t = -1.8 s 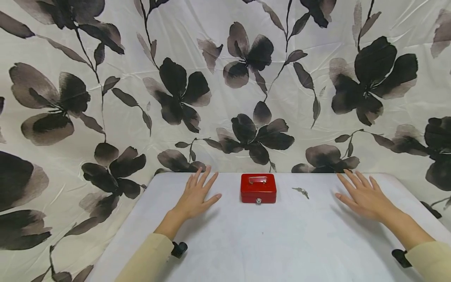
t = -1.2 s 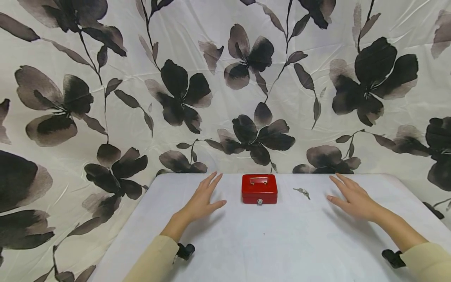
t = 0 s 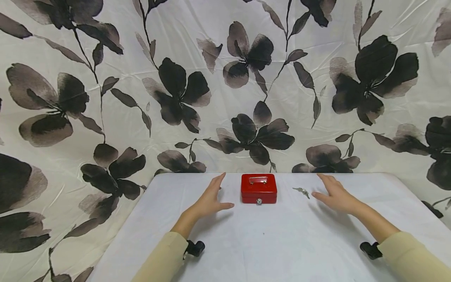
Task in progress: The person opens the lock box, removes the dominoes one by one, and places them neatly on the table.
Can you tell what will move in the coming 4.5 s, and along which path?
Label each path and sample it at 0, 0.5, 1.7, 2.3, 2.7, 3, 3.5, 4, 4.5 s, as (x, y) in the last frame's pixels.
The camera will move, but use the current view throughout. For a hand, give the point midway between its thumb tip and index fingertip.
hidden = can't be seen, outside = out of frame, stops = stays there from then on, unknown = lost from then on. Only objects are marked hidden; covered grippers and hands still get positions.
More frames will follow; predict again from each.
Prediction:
left hand: (224, 187) (229, 187) (236, 187) (238, 187) (241, 187) stops
right hand: (306, 182) (302, 183) (300, 189) (297, 190) stops

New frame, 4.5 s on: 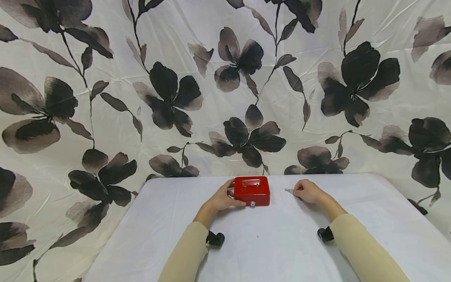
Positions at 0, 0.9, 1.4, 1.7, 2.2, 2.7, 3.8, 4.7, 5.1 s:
small silver keys on a ring: (292, 191) (292, 189) (291, 185) (290, 185) (288, 186) (286, 189) (278, 195) (272, 198) (267, 200)
right hand: (287, 192) (286, 190) (285, 184) (285, 183) (283, 184) (280, 188) (272, 194) (266, 198) (261, 200)

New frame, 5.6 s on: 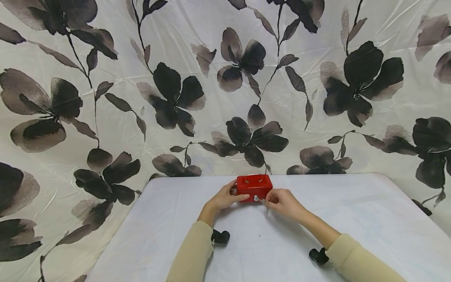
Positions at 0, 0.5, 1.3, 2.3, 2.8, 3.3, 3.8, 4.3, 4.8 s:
small silver keys on a ring: (265, 202) (262, 202) (260, 203) (257, 202) stops
right hand: (259, 202) (257, 202) (253, 202) (250, 202) stops

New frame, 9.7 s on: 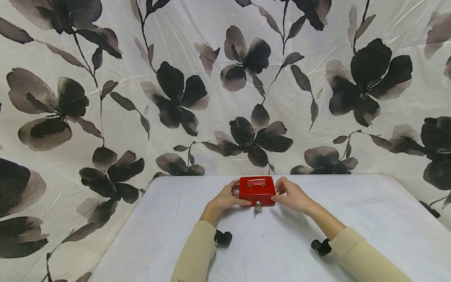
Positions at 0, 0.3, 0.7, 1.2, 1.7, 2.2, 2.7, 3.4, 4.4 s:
right hand: (267, 192) (264, 188) (260, 184) (260, 186) (260, 186) (261, 185) (260, 183) (259, 180) (260, 170)

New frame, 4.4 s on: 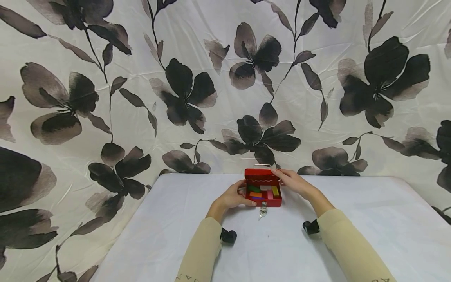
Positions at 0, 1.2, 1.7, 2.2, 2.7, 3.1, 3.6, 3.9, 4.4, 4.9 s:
right hand: (266, 170) (270, 165) (270, 167) (271, 173) (272, 176) (271, 182) (266, 188) (265, 190) (264, 193) (264, 195)

